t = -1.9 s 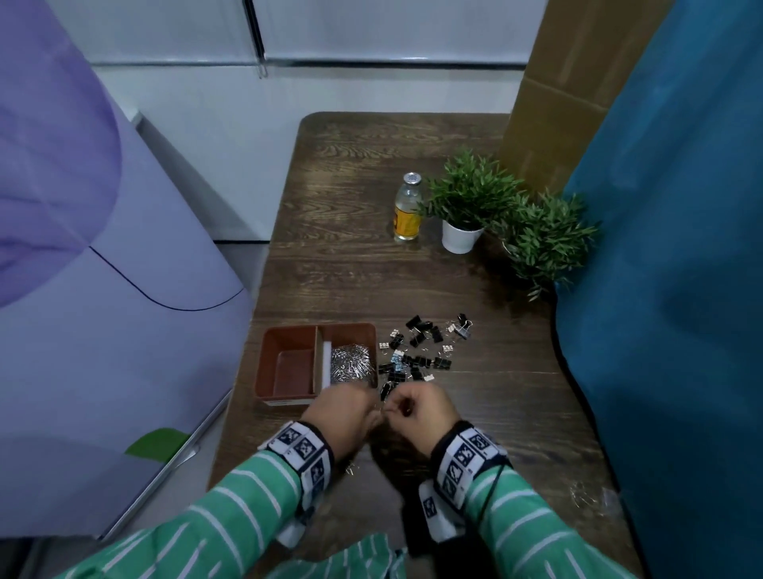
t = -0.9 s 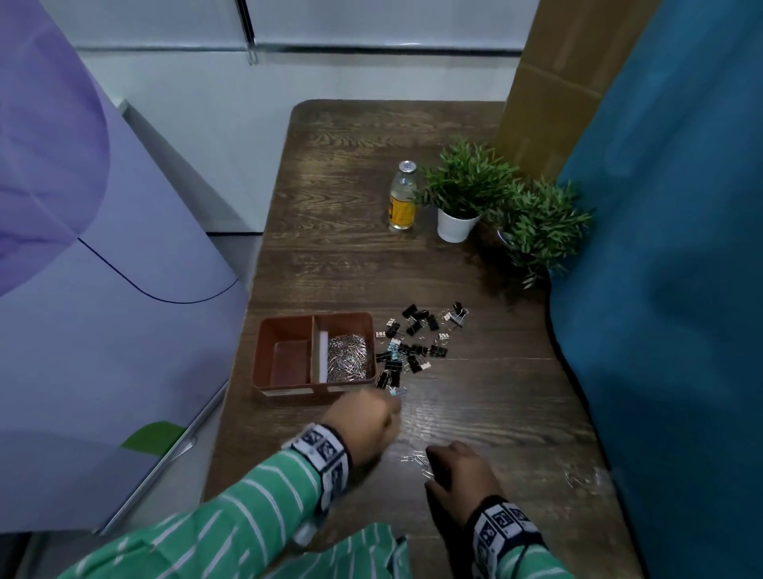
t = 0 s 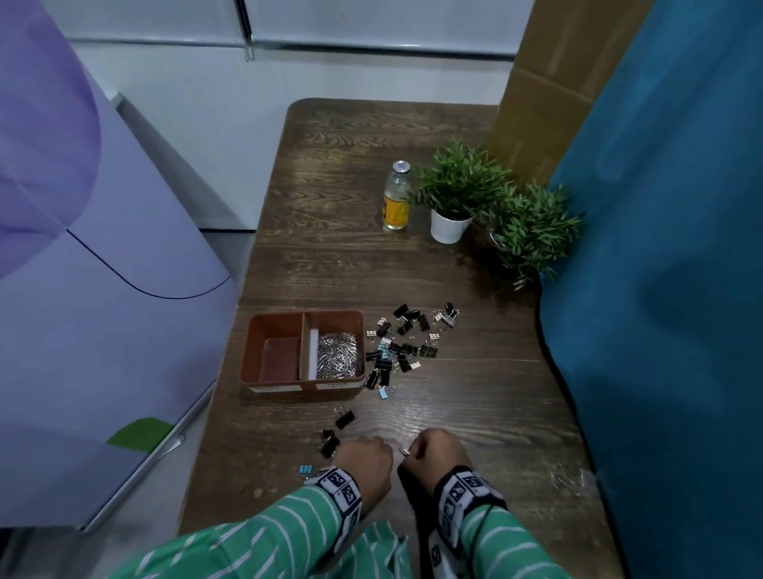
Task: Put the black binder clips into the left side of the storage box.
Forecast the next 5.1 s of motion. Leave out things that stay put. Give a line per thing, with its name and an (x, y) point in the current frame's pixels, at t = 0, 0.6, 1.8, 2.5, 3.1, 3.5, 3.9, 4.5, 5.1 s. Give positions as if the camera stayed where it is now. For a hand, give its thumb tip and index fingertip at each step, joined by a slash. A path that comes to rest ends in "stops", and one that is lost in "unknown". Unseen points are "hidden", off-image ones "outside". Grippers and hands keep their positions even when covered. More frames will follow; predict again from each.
black binder clip: (345, 419) (345, 419) (362, 439) (389, 417) (284, 358) (292, 351) stops
small blue binder clip: (305, 469) (305, 469) (315, 477) (274, 372) hidden hidden hidden hidden hidden
black binder clip: (329, 445) (329, 445) hidden hidden hidden (264, 377) stops
bunch of black binder clips: (404, 353) (404, 353) (404, 353) (404, 353) (404, 353) (398, 359) (392, 365) (405, 396) (393, 378)
bunch of black binder clips: (378, 377) (378, 377) (378, 377) (378, 377) (378, 377) (378, 377) (378, 377) (392, 415) (375, 406)
left hand: (381, 465)/(379, 452) (325, 339)/(322, 346) (317, 478)/(312, 471) (269, 365)/(267, 363) (260, 378)/(255, 355) (263, 376)/(253, 352) (369, 443)/(377, 410) (382, 421)/(388, 398) (356, 437)/(370, 403)
right hand: (414, 458)/(418, 465) (352, 346)/(350, 347) (350, 462)/(353, 454) (367, 427)/(370, 424) (273, 361)/(265, 356) (349, 344)/(344, 334) (378, 408)/(382, 337) (402, 409)/(396, 389) (392, 396)/(395, 387)

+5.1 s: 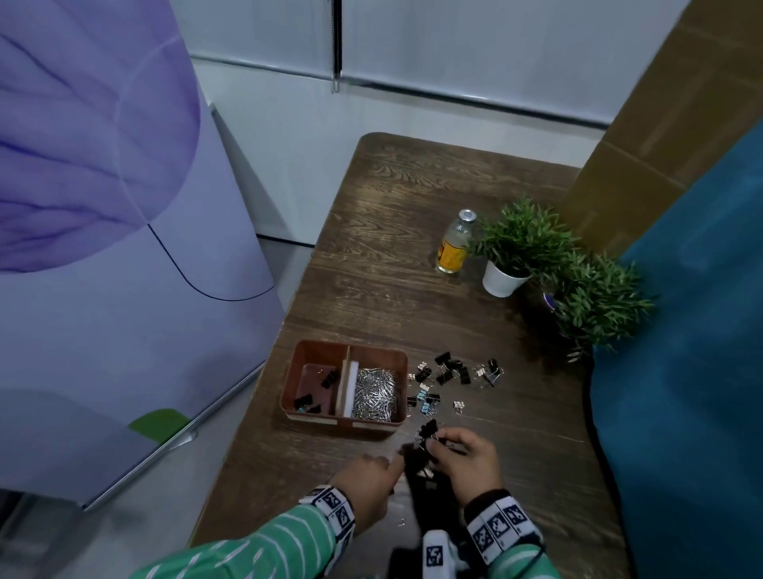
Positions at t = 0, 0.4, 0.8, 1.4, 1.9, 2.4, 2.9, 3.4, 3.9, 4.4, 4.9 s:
bunch of black binder clips: (428, 430) (333, 378) hidden hidden hidden hidden hidden hidden hidden hidden hidden
bunch of black binder clips: (405, 456) (292, 442) (301, 379) hidden hidden hidden hidden hidden hidden hidden hidden
bunch of blue and black binder clips: (426, 400) (426, 400) (426, 400) (426, 400) (430, 396) (424, 467) (377, 474) (338, 470) (307, 373) hidden hidden
small binder clips: hidden hidden (435, 456) (431, 468) (475, 496) (486, 512) (436, 495) (431, 494) (430, 489) (340, 374) hidden
left hand: (382, 487)/(400, 452) (302, 455)/(301, 439) (303, 392)/(301, 376) (420, 454)/(427, 437) (429, 445)/(454, 401) (398, 501)/(419, 479) (369, 497)/(378, 488) (345, 477)/(354, 461) (302, 375)/(301, 359) (301, 375)/(304, 367) (322, 384)/(327, 367)
right hand: (426, 451)/(432, 442) (322, 384)/(323, 375) (339, 390)/(332, 380) (423, 476)/(430, 442) (472, 508)/(469, 512) (476, 516)/(470, 510) (437, 503)/(428, 485) (429, 490)/(427, 498) (418, 493)/(417, 495) (332, 377)/(332, 375) (382, 373)/(379, 365)

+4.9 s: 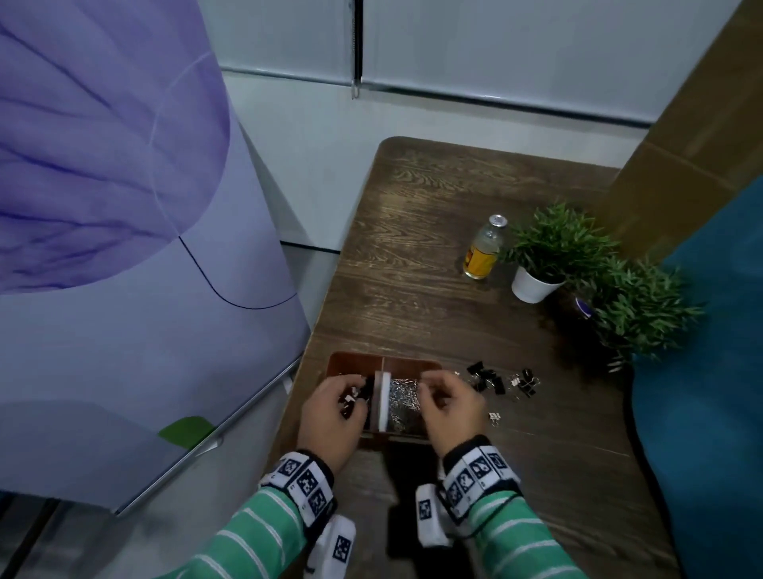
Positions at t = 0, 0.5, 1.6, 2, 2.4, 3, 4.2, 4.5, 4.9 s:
bunch of black and white binder clips: (525, 382) (524, 387) (506, 468) (527, 485) (515, 460) (418, 396) hidden hidden hidden
bunch of black and white binder clips: (456, 384) (456, 384) (482, 450) (471, 465) (466, 452) (349, 390) hidden hidden hidden
black binder clip: hidden (483, 428) (483, 428) (483, 428) (483, 428) (483, 428) (483, 428) (483, 428) (488, 443)
black binder clip: hidden hidden (497, 447) (497, 447) (497, 447) (497, 447) (497, 447) (505, 454) (516, 463)
left hand: (361, 399)/(365, 382) (522, 448)/(524, 404) (474, 458)/(484, 437) (475, 475)/(481, 457) (479, 468)/(470, 448) (362, 394)/(354, 372) (423, 436)/(430, 404) (492, 505)/(505, 436) (484, 473)/(495, 434)
right hand: (420, 387)/(417, 379) (507, 425)/(527, 361) (518, 476)/(503, 453) (512, 495)/(517, 476) (514, 477)/(515, 462) (409, 410)/(419, 395) (490, 482)/(502, 455) (498, 503)/(515, 428) (509, 484)/(495, 463)

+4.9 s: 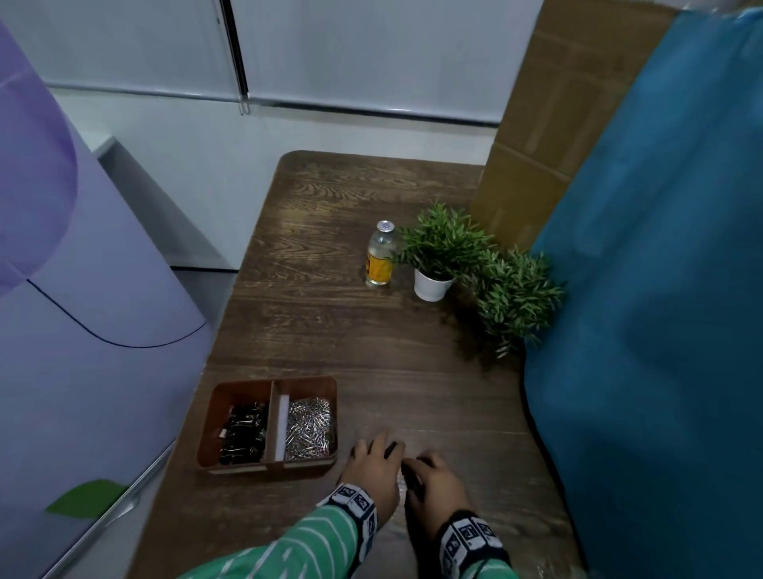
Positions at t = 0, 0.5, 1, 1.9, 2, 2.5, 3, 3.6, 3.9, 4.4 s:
black binder clip: (391, 449) (385, 466) (378, 487) (233, 425) hidden hidden hidden hidden hidden hidden
black binder clip: (422, 463) (407, 504) (414, 482) hidden hidden hidden hidden hidden hidden hidden
left hand: (389, 481)/(399, 438) (377, 505)/(388, 478) (390, 507)/(383, 493) (233, 437)/(235, 411) (260, 468)/(263, 445) (327, 529)/(334, 513) (311, 538)/(315, 516) (296, 455)/(297, 463) (293, 435)/(303, 420) (208, 449)/(217, 416)
right hand: (413, 487)/(400, 468) (409, 511)/(403, 509) (408, 504)/(414, 496) (278, 418)/(279, 413) (330, 437)/(331, 440) (349, 572)/(349, 561) (345, 571)/(355, 572) (349, 494)/(347, 485) (321, 428)/(318, 432) (339, 437)/(336, 446)

